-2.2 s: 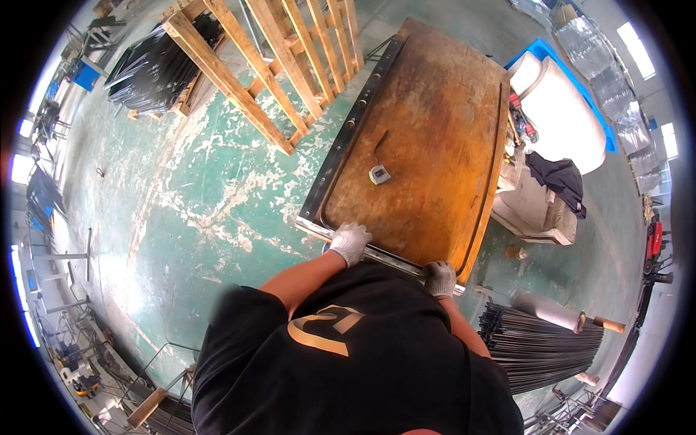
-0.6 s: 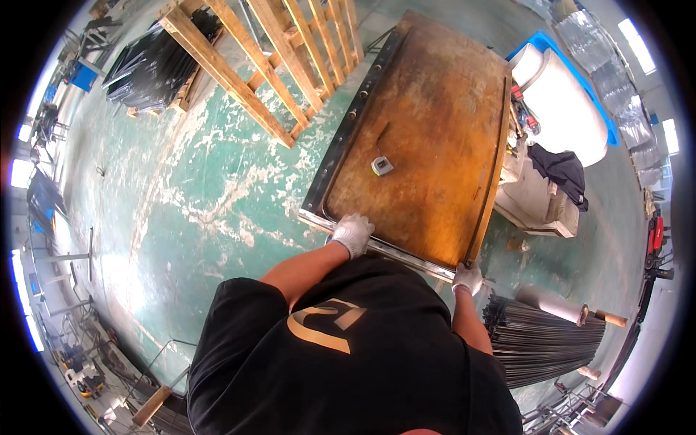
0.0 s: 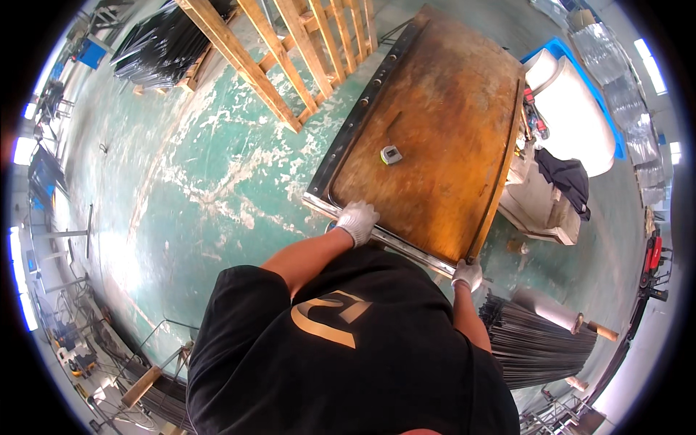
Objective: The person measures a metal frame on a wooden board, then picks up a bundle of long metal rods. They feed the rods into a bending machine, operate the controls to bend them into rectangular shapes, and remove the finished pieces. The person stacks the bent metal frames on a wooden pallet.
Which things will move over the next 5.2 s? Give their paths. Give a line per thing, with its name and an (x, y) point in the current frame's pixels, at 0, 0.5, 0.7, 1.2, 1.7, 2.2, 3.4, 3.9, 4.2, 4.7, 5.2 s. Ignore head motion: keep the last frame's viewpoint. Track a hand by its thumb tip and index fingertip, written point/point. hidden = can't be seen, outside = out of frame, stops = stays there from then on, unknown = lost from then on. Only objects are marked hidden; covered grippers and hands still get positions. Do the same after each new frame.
black U-shaped metal frame: (398, 238) (400, 237) (399, 237) (396, 237) (395, 237) (400, 241) (391, 196) (394, 236) stops
left hand: (369, 225)/(370, 221) (371, 224)/(370, 222) (370, 225)/(370, 221) (370, 225)/(369, 221) (369, 226)/(368, 222) (376, 227)/(375, 222) (305, 121)/(314, 125) (337, 197)/(326, 200) (350, 211)/(347, 204) (366, 226)/(367, 222) (361, 225)/(363, 221)
right hand: (463, 262)/(469, 259) (464, 262)/(469, 259) (464, 262)/(469, 259) (462, 262)/(467, 259) (463, 263)/(467, 260) (469, 260)/(473, 257) (476, 202)/(466, 208) (474, 239)/(472, 246) (470, 246)/(473, 247) (466, 259)/(471, 256) (463, 260)/(468, 258)

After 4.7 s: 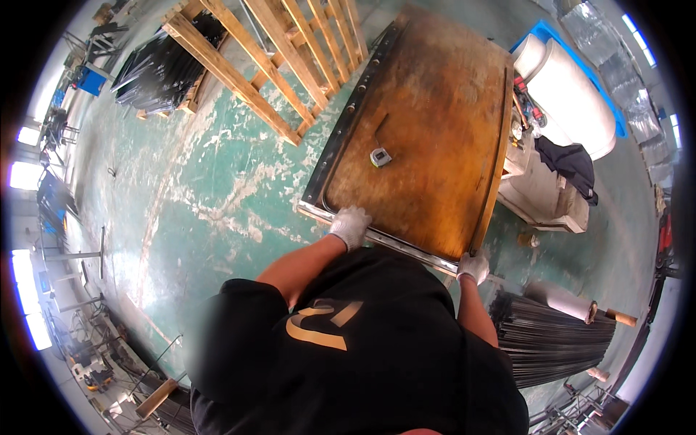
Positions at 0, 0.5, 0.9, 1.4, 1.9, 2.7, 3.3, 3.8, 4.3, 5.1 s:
black U-shaped metal frame: (395, 239) (394, 238) (396, 240) (386, 233) (398, 229) (398, 229) (398, 229) (483, 215) (482, 220) (480, 230)
silver and green tape measure: (380, 158) (380, 158) (380, 158) (380, 158) (337, 174) (298, 98) (315, 35) (335, 1) outside (367, 8)
left hand: (363, 230)/(363, 226) (358, 229)/(359, 225) (360, 228)/(361, 224) (347, 211)/(347, 207) (305, 174)/(321, 152) (295, 117)/(321, 108) (320, 47)/(317, 50) (338, 6)/(332, 8) (352, 3)/(345, 6) (366, 14)/(359, 16)
right hand: (469, 255)/(473, 252) (466, 257)/(471, 254) (466, 258)/(472, 256) (386, 185)/(398, 163) (337, 176)/(348, 174) (305, 109)/(310, 110) (437, 88)/(431, 90) (493, 114)/(509, 127) (478, 122)/(505, 138) (477, 128)/(504, 147)

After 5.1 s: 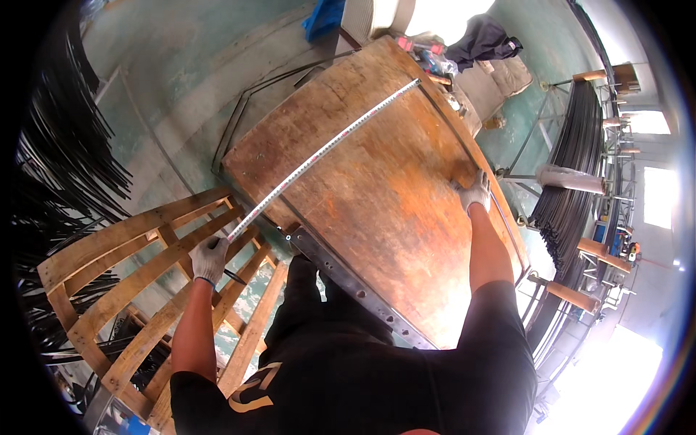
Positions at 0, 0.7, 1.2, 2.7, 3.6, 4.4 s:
black U-shaped metal frame: (502, 220) (484, 168) (480, 155) (494, 198) (531, 250) (449, 393)
silver and green tape measure: (219, 243) (224, 241) (225, 243) (235, 176) (262, 167) (262, 167)
left hand: (224, 239)/(222, 247) (231, 238)/(227, 244) (233, 239)/(230, 243) (246, 172)/(238, 179) (302, 236)/(300, 233) (495, 328)/(493, 321)
right hand: (453, 183)/(484, 169) (457, 183)/(485, 168) (457, 181)/(486, 167) (454, 183)/(484, 169) (524, 185)/(523, 178) outside

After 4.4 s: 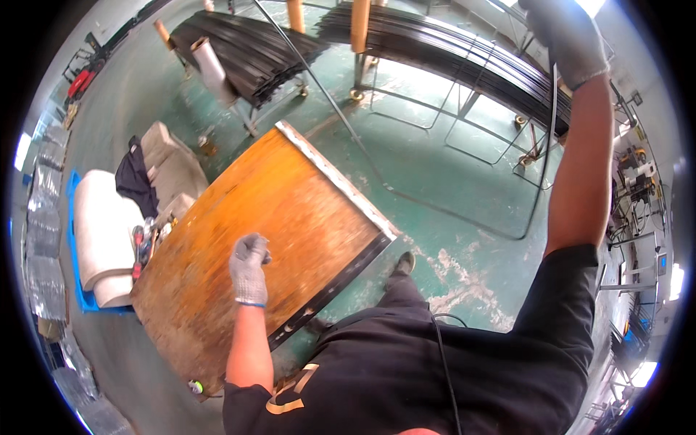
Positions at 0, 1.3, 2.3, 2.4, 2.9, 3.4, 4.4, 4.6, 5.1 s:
black U-shaped metal frame: (451, 214) (476, 67) (449, 52) (441, 58) (427, 65) (424, 65) (512, 107) (514, 113) (525, 130)
black U-shaped metal frame: (402, 120) (402, 120) (402, 120) (402, 120) (402, 120) (397, 121) (473, 150) (473, 152) (477, 165)
left hand: (261, 238)/(260, 236) (367, 37)/(363, 38) (374, 13)/(375, 16) (376, 20)/(376, 23) (371, 39)/(369, 42) (372, 39)/(370, 44) (472, 69)/(466, 66) (469, 67)/(466, 66) (479, 70)/(469, 71)
right hand: (523, 21)/(516, 5) (503, 59)/(500, 67) (478, 48)/(477, 53) (476, 57)/(476, 61) (462, 70)/(467, 75) (460, 63)/(460, 71) (537, 105)/(543, 108) (535, 101)/(536, 106) (547, 124)/(547, 129)

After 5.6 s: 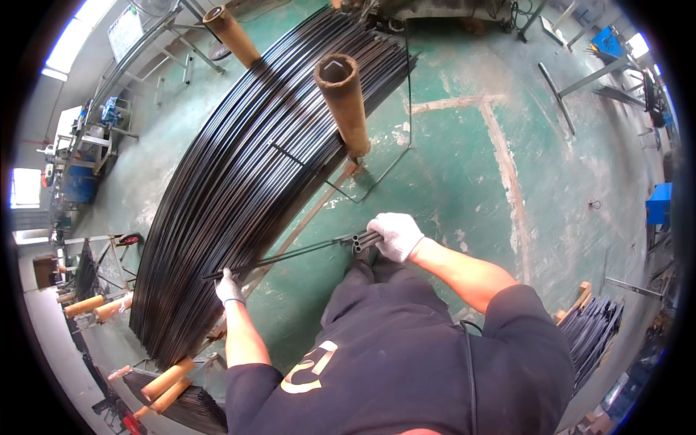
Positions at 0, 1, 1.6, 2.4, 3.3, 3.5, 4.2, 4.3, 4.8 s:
black U-shaped metal frame: (343, 241) (411, 133) (423, 144) (608, 89) (619, 79) (620, 77) (630, 54) (629, 54) (626, 67)
black U-shaped metal frame: (343, 243) (406, 155) (415, 161) (582, 101) (601, 88) (604, 86) (625, 66) (624, 65) (624, 74)
black U-shaped metal frame: (343, 240) (413, 123) (428, 132) (612, 87) (618, 80) (620, 77) (629, 57) (628, 56) (625, 70)
black U-shaped metal frame: (385, 174) (391, 166) (401, 180) (544, 118) (573, 103) (577, 100) (617, 82) stops
left hand: (226, 266)/(224, 265) (292, 165)/(283, 162) (310, 209)/(303, 211) (564, 65)/(557, 62) outside outside (586, 20)/(588, 22) (586, 27)/(588, 29) (584, 29)/(584, 30)
right hand: (378, 237)/(375, 231) (404, 64)/(408, 55) (438, 101)/(438, 99) (572, 72)/(575, 60) (606, 106)/(605, 105) (612, 101)/(610, 100) unknown

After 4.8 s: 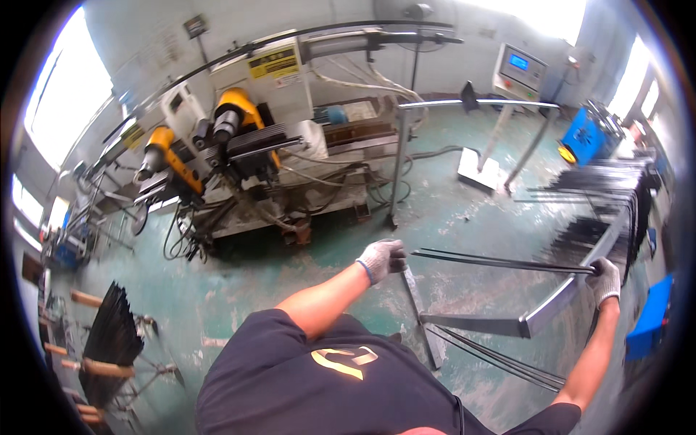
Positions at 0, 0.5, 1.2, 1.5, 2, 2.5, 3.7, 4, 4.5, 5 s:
black U-shaped metal frame: (533, 304) (552, 232) hidden hidden hidden hidden (564, 280) (564, 280) (564, 280) (569, 273)
black U-shaped metal frame: (533, 304) (552, 232) hidden hidden hidden hidden (564, 280) (564, 280) (564, 280) (569, 273)
black U-shaped metal frame: (533, 304) (552, 232) hidden hidden hidden hidden (564, 280) (564, 280) (564, 280) (569, 273)
black U-shaped metal frame: (533, 304) (552, 232) hidden hidden hidden hidden (564, 280) (564, 280) (564, 280) (569, 273)
L-shaped metal hex key: hidden hidden hidden hidden hidden hidden (310, 140) (369, 156) (481, 146) (531, 139)
left hand: (399, 242)/(400, 245) (299, 192)/(300, 195) (168, 146)/(166, 147) (149, 158)/(147, 158) (153, 158)/(151, 156) (152, 160)/(149, 156) (270, 173)/(275, 171) (363, 150)/(367, 154) (488, 147)/(487, 151) (535, 142)/(534, 147)
right hand: (593, 276)/(595, 267) (567, 185)/(570, 179) (328, 70)/(328, 66) (187, 77)/(188, 73) (147, 96)/(148, 95) (149, 108)/(153, 104) (317, 160)/(316, 157) (371, 183)/(369, 179) (485, 165)/(484, 170) (576, 221)/(581, 233)

